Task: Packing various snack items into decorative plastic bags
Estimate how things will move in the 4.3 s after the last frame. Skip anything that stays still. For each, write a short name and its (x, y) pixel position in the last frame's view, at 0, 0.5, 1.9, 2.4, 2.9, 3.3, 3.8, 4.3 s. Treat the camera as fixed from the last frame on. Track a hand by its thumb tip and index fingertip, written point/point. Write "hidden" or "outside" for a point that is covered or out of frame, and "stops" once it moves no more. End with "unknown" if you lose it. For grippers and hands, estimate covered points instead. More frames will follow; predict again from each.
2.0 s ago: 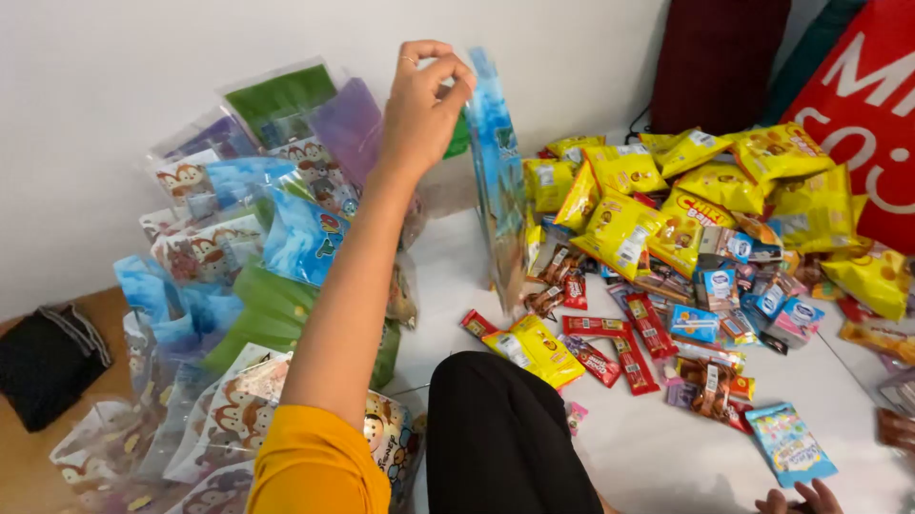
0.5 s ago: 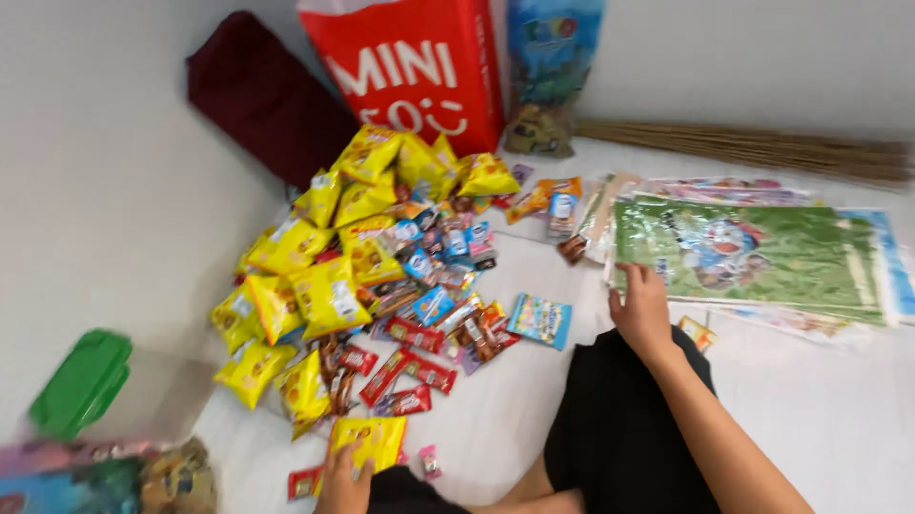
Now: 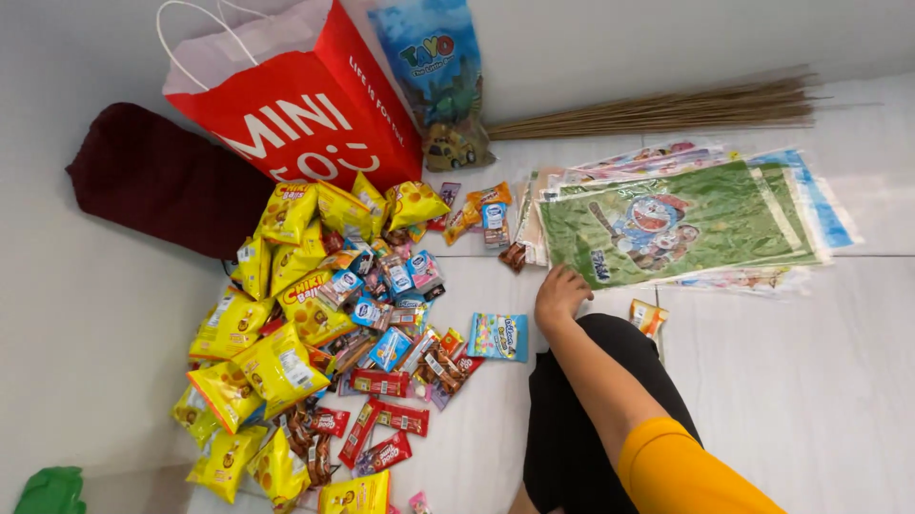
green Doraemon gift bag: (658, 226) (574, 272) (376, 403) (364, 402) (358, 418) (361, 422) (361, 418) (331, 431)
right hand: (556, 279)/(565, 265) (501, 314)/(504, 314) (478, 398)/(479, 382) (458, 413)/(454, 409) (461, 423)/(467, 409) (458, 429)/(465, 415) (457, 422)/(453, 412) (438, 325)/(418, 318)

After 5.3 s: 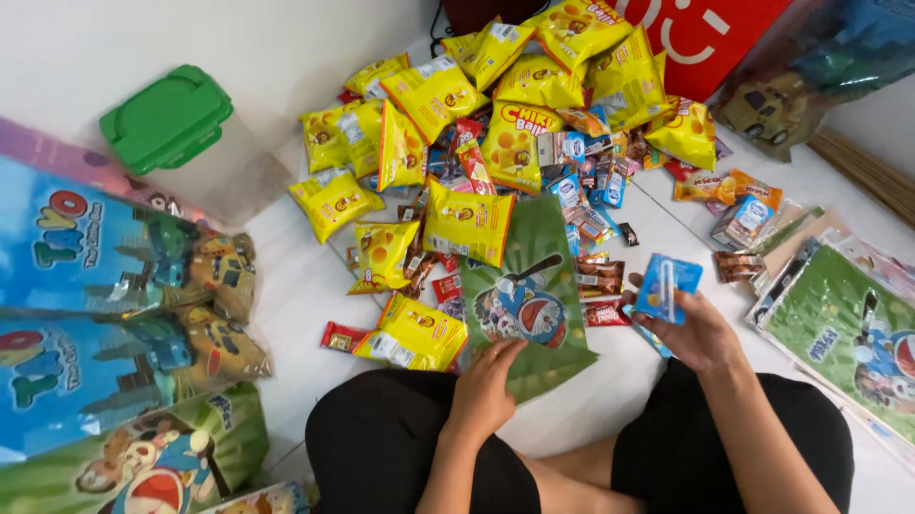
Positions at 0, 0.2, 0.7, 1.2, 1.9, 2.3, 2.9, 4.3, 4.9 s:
small blue and pink milk carton: (668, 288) (572, 333) (530, 366) (535, 372) stops
red snack bar: (606, 313) (606, 313) (606, 313) (600, 315) (599, 311) (535, 347) (533, 356) stops
brown chocolate snack packet: (599, 277) (599, 277) (599, 277) (599, 277) (599, 277) (599, 277) (602, 257) (529, 347) (535, 334)
left hand: (495, 390)/(525, 341) (503, 395)/(525, 344) (505, 396)/(524, 339) (510, 393)/(521, 346) (503, 378)/(511, 338) stops
right hand: (671, 300)/(658, 274) (574, 365)/(571, 321) (542, 378)/(526, 345) (606, 341)/(601, 306) (593, 327)/(595, 313) (543, 340)/(537, 341) (581, 285)/(580, 267) (554, 346)/(538, 335) (595, 304)/(578, 274)

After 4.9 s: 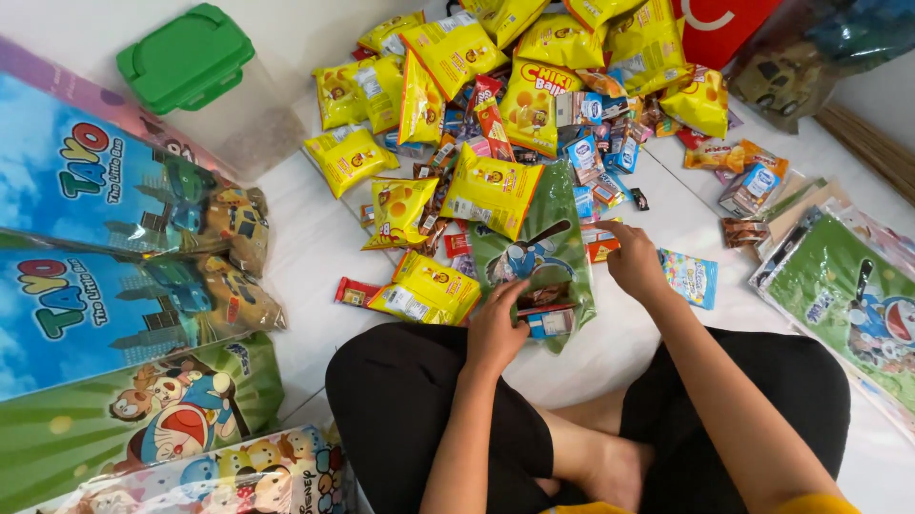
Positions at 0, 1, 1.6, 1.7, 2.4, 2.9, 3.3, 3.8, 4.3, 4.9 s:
green Doraemon gift bag: (532, 254) (531, 254) (530, 251) (529, 249) (541, 251) (552, 246) (548, 250) (545, 251) (540, 247) (532, 253)
orange wafer bar: (602, 248) (606, 236) (535, 302) (538, 304) (553, 293) stops
small black candy packet: (638, 198) (638, 198) (638, 198) (638, 198) (638, 198) (647, 216) (597, 263) hidden hidden hidden
white and orange wafer bar: (598, 231) (598, 231) (598, 231) (598, 231) (598, 231) (598, 231) (598, 231) (592, 231) (593, 251) (600, 282)
right hand: (607, 261)/(592, 232) (609, 257)/(611, 256) (570, 302)/(547, 290) (569, 311)/(543, 291) (613, 244)/(616, 228) (646, 239)/(639, 218) (582, 274)/(587, 259) (606, 240)/(587, 218) (591, 244)/(601, 226) (606, 296)/(609, 283)

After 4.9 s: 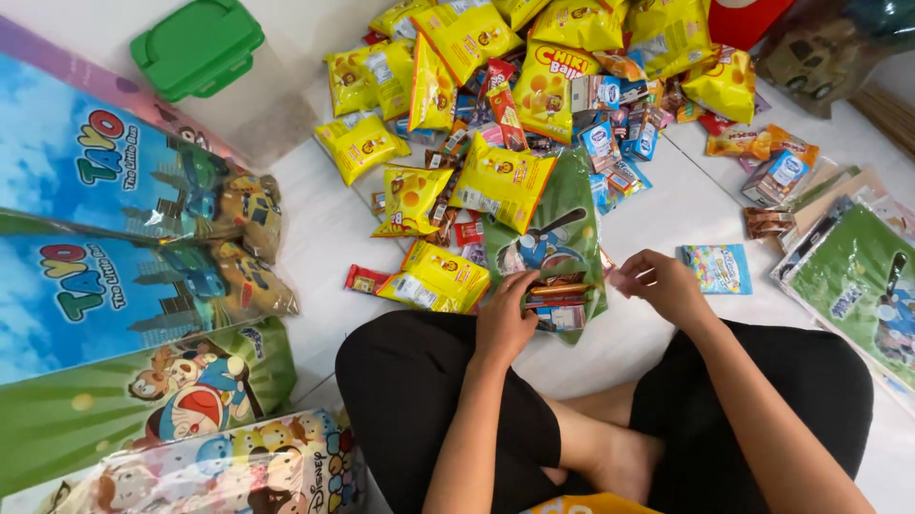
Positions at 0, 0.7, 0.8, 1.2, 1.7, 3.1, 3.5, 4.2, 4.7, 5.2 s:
green Doraemon gift bag: (545, 246) (558, 255) (575, 258) (620, 277) (597, 274) (654, 308) (644, 293) (631, 218) (281, 90) (141, 210)
yellow Chiki Balls snack bag: (435, 280) (435, 280) (435, 280) (435, 280) (450, 278) (670, 310) (629, 306) hidden hidden hidden
left hand: (529, 315)/(538, 273) (525, 310)/(536, 261) (528, 306)/(543, 248) (542, 269)/(541, 206) (434, 277)/(383, 267) (610, 328)/(664, 280) (607, 342)/(579, 294) (576, 126)/(541, 183) outside/(114, 84) (80, 210)/(16, 198)
right hand: (621, 290)/(623, 276) (631, 311)/(612, 275) (644, 305)/(625, 264) (694, 309)/(671, 254) (673, 298)/(660, 243) (689, 305)/(685, 244) (699, 300)/(688, 244) (735, 298)/(739, 276) (680, 327)/(676, 306) (669, 316)/(668, 292)

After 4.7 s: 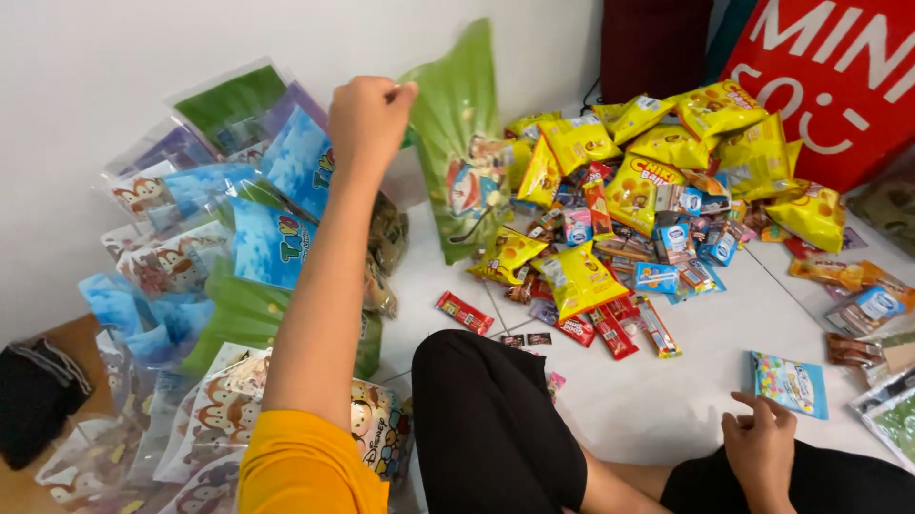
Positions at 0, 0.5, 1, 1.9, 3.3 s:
green Doraemon gift bag: (460, 143) (363, 201) (370, 208) stops
green Doraemon gift bag: (894, 421) (894, 421) (894, 421) outside outside
red snack bar: (465, 313) (465, 313) (465, 313) (543, 333) (567, 338)
left hand: (411, 86)/(389, 125) (325, 191)/(305, 175) (518, 334)/(490, 303) (562, 358)/(543, 323) (567, 329)/(548, 310)
right hand: (734, 417)/(733, 396) (728, 411)/(730, 386) (714, 406)/(718, 384) (836, 399)/(839, 404) (802, 379)/(812, 361)

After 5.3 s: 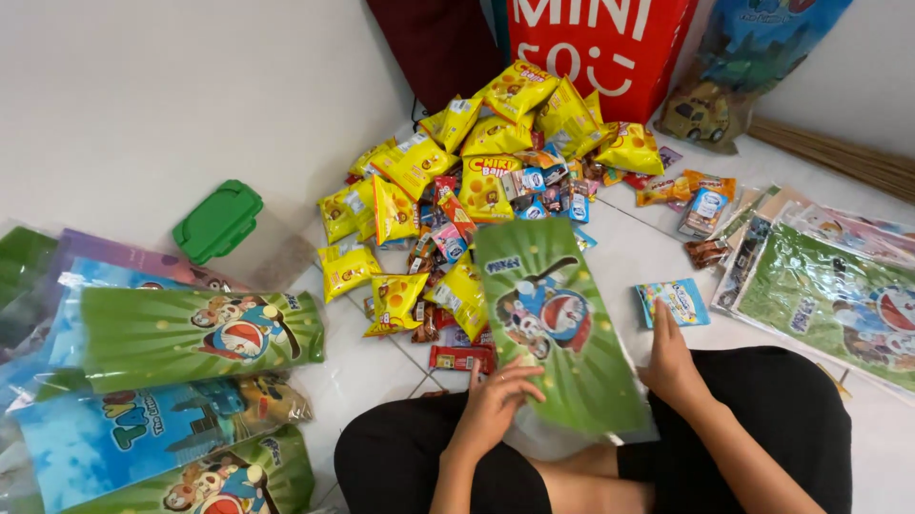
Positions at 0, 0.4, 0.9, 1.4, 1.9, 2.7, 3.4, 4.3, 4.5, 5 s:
green Doraemon gift bag: (555, 326) (529, 310) (558, 320) (560, 319) (564, 322) (563, 321) (562, 316) (571, 311) (585, 308) (582, 310)
small blue and brown milk carton: hidden (537, 217) (537, 217) (537, 217) (537, 217) (537, 217) (532, 214) (582, 374) (584, 373) (577, 377)
left hand: (527, 402)/(540, 406) (494, 358)/(499, 356) (531, 380)/(516, 376) (546, 397)/(522, 352) (524, 382)/(536, 371) (527, 280)/(517, 274) (531, 231)/(528, 197) (564, 370)/(580, 352) (573, 355)/(575, 338) (464, 362)/(467, 344)
right hand: (646, 365)/(652, 306) (598, 388)/(575, 356) (593, 369)/(602, 358) (594, 380)/(600, 361) (591, 379)/(595, 348) (638, 381)/(607, 342) (628, 381)/(597, 340) (627, 381)/(599, 343) (615, 379)/(594, 341) (617, 378)/(594, 342)

